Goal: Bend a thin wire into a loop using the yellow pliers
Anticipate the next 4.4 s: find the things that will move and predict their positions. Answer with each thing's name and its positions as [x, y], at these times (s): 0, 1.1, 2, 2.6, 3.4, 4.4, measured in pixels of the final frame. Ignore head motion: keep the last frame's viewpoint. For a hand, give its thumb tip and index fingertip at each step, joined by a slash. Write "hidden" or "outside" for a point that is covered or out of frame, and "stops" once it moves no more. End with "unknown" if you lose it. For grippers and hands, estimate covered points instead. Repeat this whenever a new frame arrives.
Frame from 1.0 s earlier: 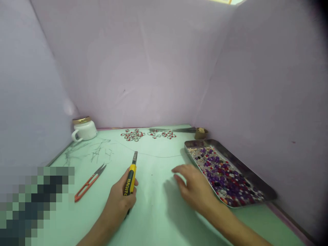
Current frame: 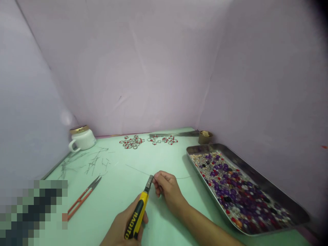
yellow and black pliers: [139, 210] [137, 208] [135, 207] [136, 209] [131, 203] [133, 207]
long thin wire: [162, 178] [162, 177] [161, 182] [163, 180] [162, 176] [164, 190]
left hand: [143, 236]/[143, 223] outside/[142, 227] [133, 234]/[143, 210] [135, 242]/[139, 225] [126, 235]/[137, 217] [122, 241]/[141, 193]
right hand: [155, 176]/[154, 185] [155, 174]/[153, 186] [153, 175]/[152, 188] [155, 177]/[153, 185] [156, 177]/[155, 179] [152, 183]/[152, 187]

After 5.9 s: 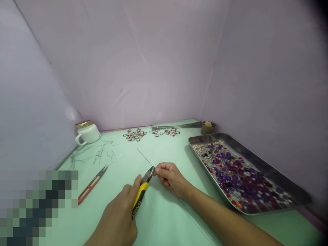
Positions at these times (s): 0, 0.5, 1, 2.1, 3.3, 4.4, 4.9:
left hand: [129, 216]/[140, 177] [133, 222]/[145, 206] [132, 224]/[142, 211] [138, 221]/[147, 206] [139, 212]/[143, 179] [138, 212]/[142, 180] [136, 213]/[141, 179]

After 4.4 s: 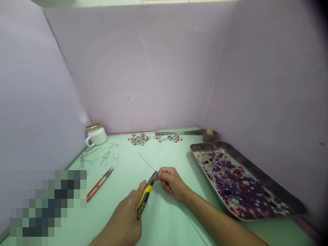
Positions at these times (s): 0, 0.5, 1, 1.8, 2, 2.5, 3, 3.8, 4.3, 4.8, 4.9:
left hand: [142, 211]/[147, 182] [141, 212]/[145, 181] [140, 211]/[145, 181] [140, 208]/[145, 182] [142, 209]/[146, 182] [140, 210]/[146, 182] [141, 209]/[145, 181] [138, 218]/[146, 182] [140, 211]/[145, 182] [140, 208]/[145, 180] [138, 209]/[144, 180]

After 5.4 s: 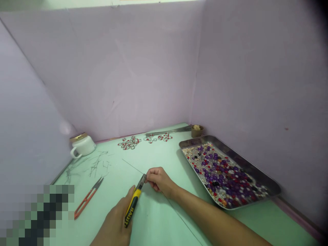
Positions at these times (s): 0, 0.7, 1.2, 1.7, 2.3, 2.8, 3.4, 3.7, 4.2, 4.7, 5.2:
yellow and black pliers: [134, 201] [136, 202] [135, 206] [135, 205] [134, 202] [137, 200] [136, 200] [139, 197] [140, 198] [136, 203] [136, 203]
left hand: [130, 218]/[137, 186] [131, 229]/[142, 196] [129, 238]/[138, 203] [136, 228]/[137, 220] [128, 222]/[139, 192] [132, 219]/[141, 191] [131, 219]/[142, 195] [124, 222]/[136, 184] [130, 221]/[139, 183] [130, 226]/[137, 189] [129, 227]/[140, 187]
right hand: [147, 179]/[147, 181] [151, 179]/[149, 183] [150, 180]/[149, 185] [151, 179]/[150, 184] [149, 179]/[148, 184] [149, 175]/[149, 182] [149, 177]/[152, 183] [151, 179]/[153, 181] [152, 174]/[155, 181] [149, 176]/[148, 183] [148, 178]/[149, 187]

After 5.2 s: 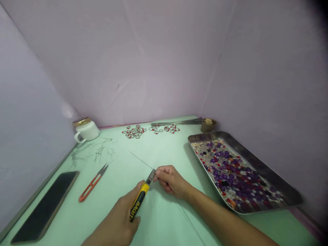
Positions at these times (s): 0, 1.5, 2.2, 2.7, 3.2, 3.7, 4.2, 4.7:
left hand: [135, 218]/[145, 180] [138, 209]/[146, 185] stops

